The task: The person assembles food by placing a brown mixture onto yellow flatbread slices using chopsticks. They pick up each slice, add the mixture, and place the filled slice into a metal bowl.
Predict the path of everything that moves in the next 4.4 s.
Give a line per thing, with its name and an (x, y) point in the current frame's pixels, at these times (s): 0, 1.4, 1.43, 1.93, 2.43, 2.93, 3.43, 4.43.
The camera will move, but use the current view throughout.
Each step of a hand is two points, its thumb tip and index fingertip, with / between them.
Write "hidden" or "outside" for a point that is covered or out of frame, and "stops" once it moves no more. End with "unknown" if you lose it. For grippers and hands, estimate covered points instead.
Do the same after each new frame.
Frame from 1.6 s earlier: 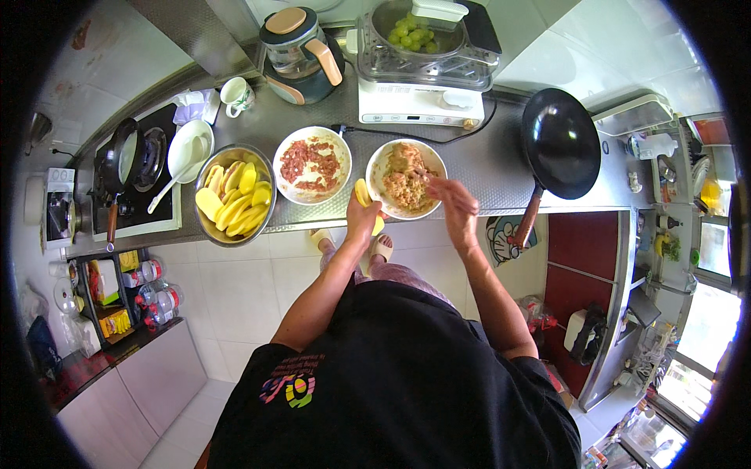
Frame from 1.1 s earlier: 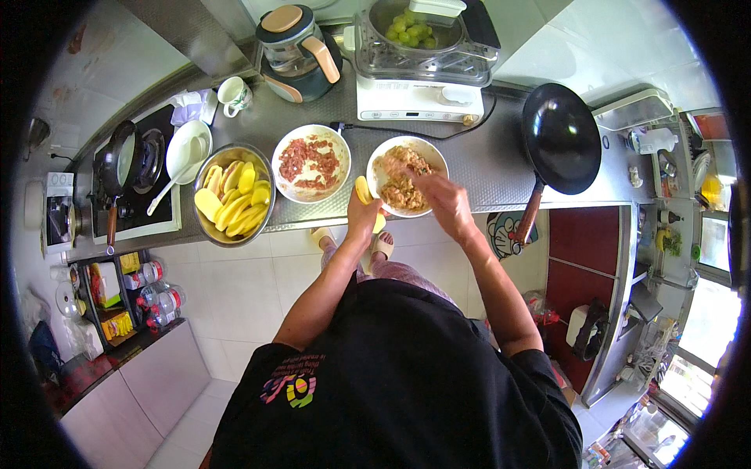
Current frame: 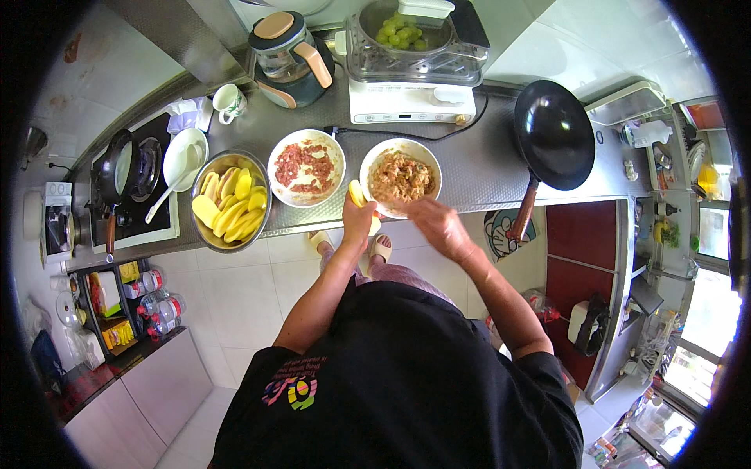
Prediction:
pair of reddish-brown chopsticks: (413, 208) (416, 195) (415, 202) (459, 196) (459, 191) (453, 185) (453, 193) (452, 208)
right hand: (417, 214)/(409, 205) (419, 198)/(413, 191) (412, 205)/(406, 198) (462, 189)/(452, 185) (455, 179)/(447, 176) (451, 180)/(446, 177) (453, 188)/(444, 186) (446, 200)/(437, 199)

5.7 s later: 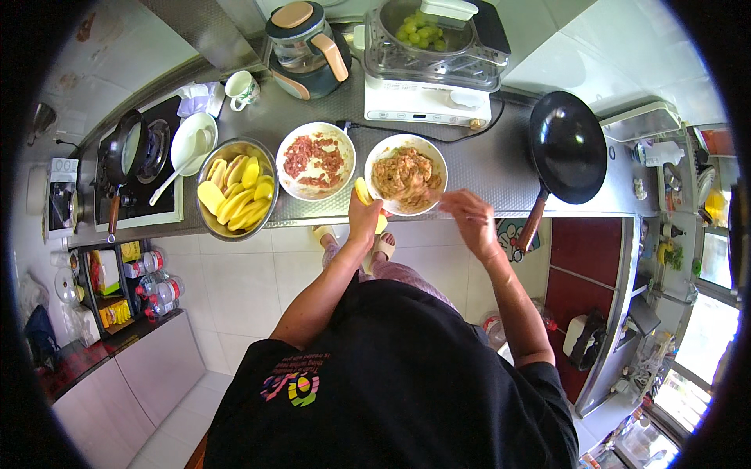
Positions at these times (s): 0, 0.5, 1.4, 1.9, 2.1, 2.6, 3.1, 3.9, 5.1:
pair of reddish-brown chopsticks: (451, 205) (454, 200) (468, 209) (442, 206) (457, 188) (464, 206) (451, 206) (451, 199) (470, 212)
yellow folded slice: (366, 197) (366, 197) (366, 198) (363, 198) (363, 198) (351, 220) (344, 230) (348, 235) (419, 168)
left hand: (382, 201)/(375, 187) (381, 202)/(375, 187) (381, 201)/(374, 186) (377, 201)/(371, 186) (379, 200)/(372, 186) (343, 200)/(358, 202) (335, 219)/(353, 211) (346, 229)/(349, 218) (393, 171)/(405, 148)
right hand: (446, 206)/(441, 199) (449, 200)/(444, 191) (460, 206)/(454, 200) (433, 200)/(426, 198) (452, 182)/(446, 179) (466, 198)/(456, 195) (456, 194)/(443, 195) (460, 190)/(446, 192) (493, 217)/(473, 205)

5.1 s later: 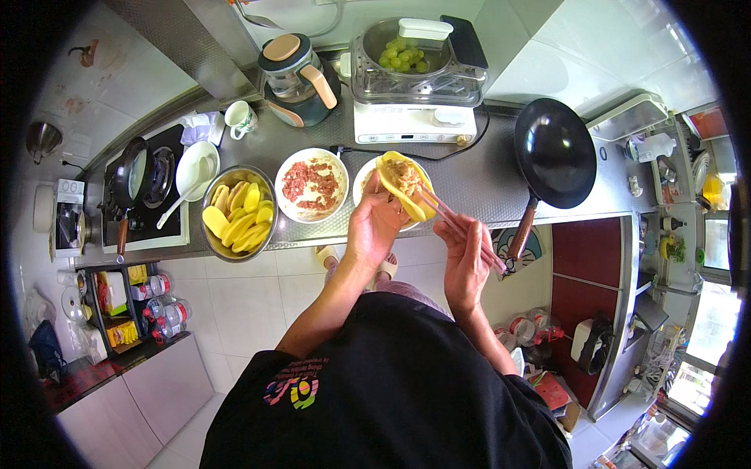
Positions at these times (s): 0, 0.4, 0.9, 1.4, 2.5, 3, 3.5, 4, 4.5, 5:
pair of reddish-brown chopsticks: (455, 224) (429, 259) (429, 238) (434, 240) (431, 196) (432, 194) (443, 193) (438, 193) (451, 196) (449, 205)
yellow folded slice: (405, 186) (394, 187) (393, 183) (379, 185) (343, 207) (340, 210) (347, 213) (354, 212) (364, 202) (397, 194)
left hand: (381, 190)/(392, 168) (367, 184)/(388, 162) (368, 176)/(384, 158) (356, 171)/(374, 160) (326, 190)/(352, 182) (326, 195)/(344, 192) (331, 200)/(347, 195) (337, 199)/(353, 193) (349, 192)/(363, 185) (375, 178)/(392, 170)
right hand: (478, 227)/(458, 218) (425, 275)/(427, 266) (433, 262)/(433, 252) (444, 271)/(442, 259) (430, 185)/(422, 182) (427, 184)/(424, 186) (447, 181)/(436, 182) (439, 179)/(430, 184) (484, 194)/(467, 194) (486, 207)/(467, 206)

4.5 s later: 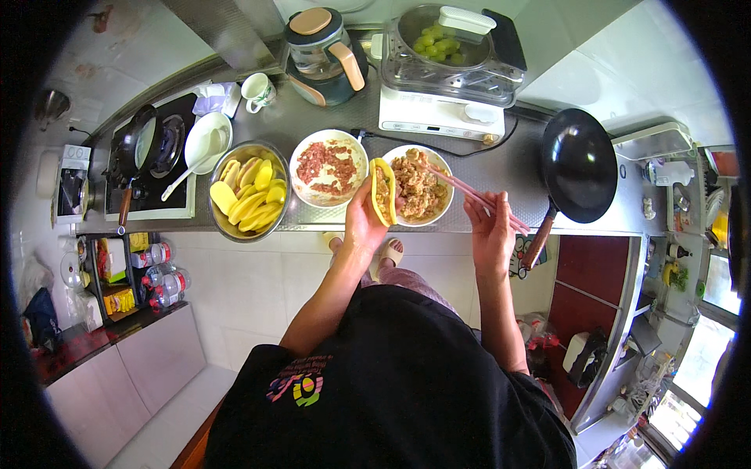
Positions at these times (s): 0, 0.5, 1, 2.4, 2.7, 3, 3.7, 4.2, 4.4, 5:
pair of reddish-brown chopsticks: (474, 197) (474, 208) (457, 234) (483, 228) (470, 235) (492, 239) (417, 208) (389, 210) (385, 209) (392, 215)
yellow folded slice: (384, 192) (423, 189) (422, 183) (428, 180) (421, 183) (400, 185) (236, 212) (274, 167) (276, 173) (276, 173)
left hand: (369, 180)/(383, 174) (398, 169)/(416, 163) (395, 164)/(414, 157) (399, 156)/(427, 155) (397, 154)/(425, 159) (377, 159)/(412, 163) (250, 204)/(260, 189) (293, 177)/(290, 171) (283, 185)/(277, 172) (288, 198)/(289, 189)
right hand: (508, 199)/(490, 197) (510, 216)/(491, 212) (448, 241)/(451, 229) (482, 247)/(488, 234) (471, 252)/(476, 243) (504, 261)/(498, 246) (434, 213)/(428, 207) (400, 213)/(396, 208) stops

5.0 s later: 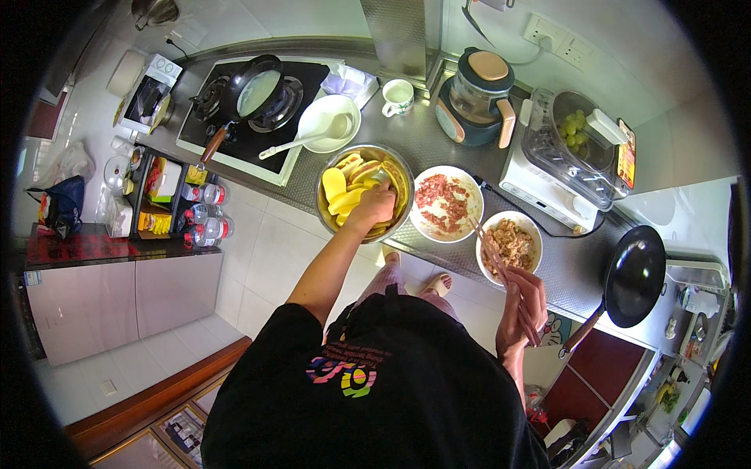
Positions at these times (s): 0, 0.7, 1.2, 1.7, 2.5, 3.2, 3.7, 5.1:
pair of reddish-brown chopsticks: (507, 279) (545, 274) (538, 292) (531, 278) (530, 277) (554, 300) (544, 309) (541, 317)
yellow folded slice: (333, 184) (332, 179) (340, 183) (455, 230) (458, 238) (493, 237) (540, 257) (550, 265)
left hand: (388, 209)/(390, 200) (351, 199)/(352, 191) (330, 176)/(328, 170) (441, 227)/(454, 208) (450, 247)/(462, 240) (481, 235)/(489, 210) (519, 243)/(533, 227) (523, 240)/(551, 235)
right hand: (513, 282)/(510, 276) (553, 279)/(549, 273) (538, 290)/(539, 280) (538, 271)/(534, 264) (538, 273)/(530, 265) (567, 310)/(560, 296) (541, 309)/(546, 300) (531, 325)/(536, 323)

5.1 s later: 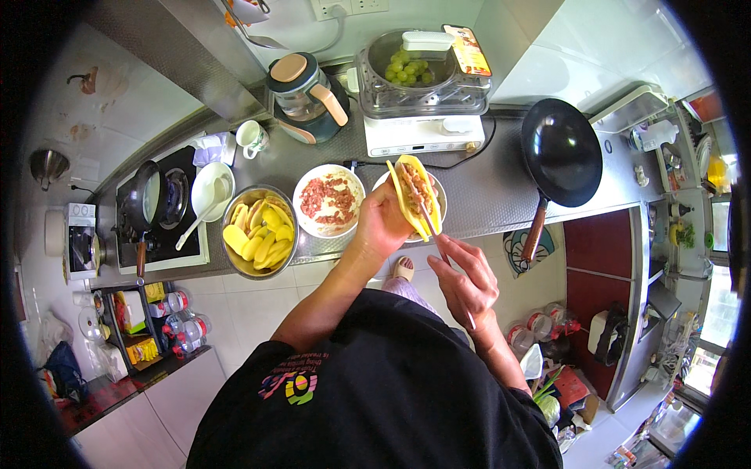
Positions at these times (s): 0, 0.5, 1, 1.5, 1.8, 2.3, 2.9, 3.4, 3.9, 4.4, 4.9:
pair of reddish-brown chopsticks: (441, 249) (446, 259) (447, 259) (482, 253) (466, 234) (441, 227) (454, 223) (456, 232) (465, 227) (464, 239) (461, 256)
yellow folded slice: (415, 197) (404, 191) (398, 182) (371, 188) (351, 199) (347, 227) (365, 222) (370, 225) (376, 225) (408, 210) (406, 211)
left hand: (390, 191)/(417, 169) (385, 177)/(412, 166) (381, 165)/(403, 158) (347, 159)/(388, 159) (334, 174)/(363, 173) (327, 202)/(351, 205) (345, 198)/(367, 200) (350, 199)/(373, 203) (358, 199)/(380, 203) (383, 183)/(410, 179) (384, 181)/(410, 183)
right hand: (439, 262)/(436, 257) (451, 277)/(450, 271) (450, 284)/(447, 276) (496, 264)/(495, 260) (468, 231)/(462, 221) (438, 218)/(433, 212) (473, 223)/(464, 216) (460, 223)/(455, 214) (481, 224)/(473, 216) (483, 244)/(472, 231) (468, 272)/(467, 264)

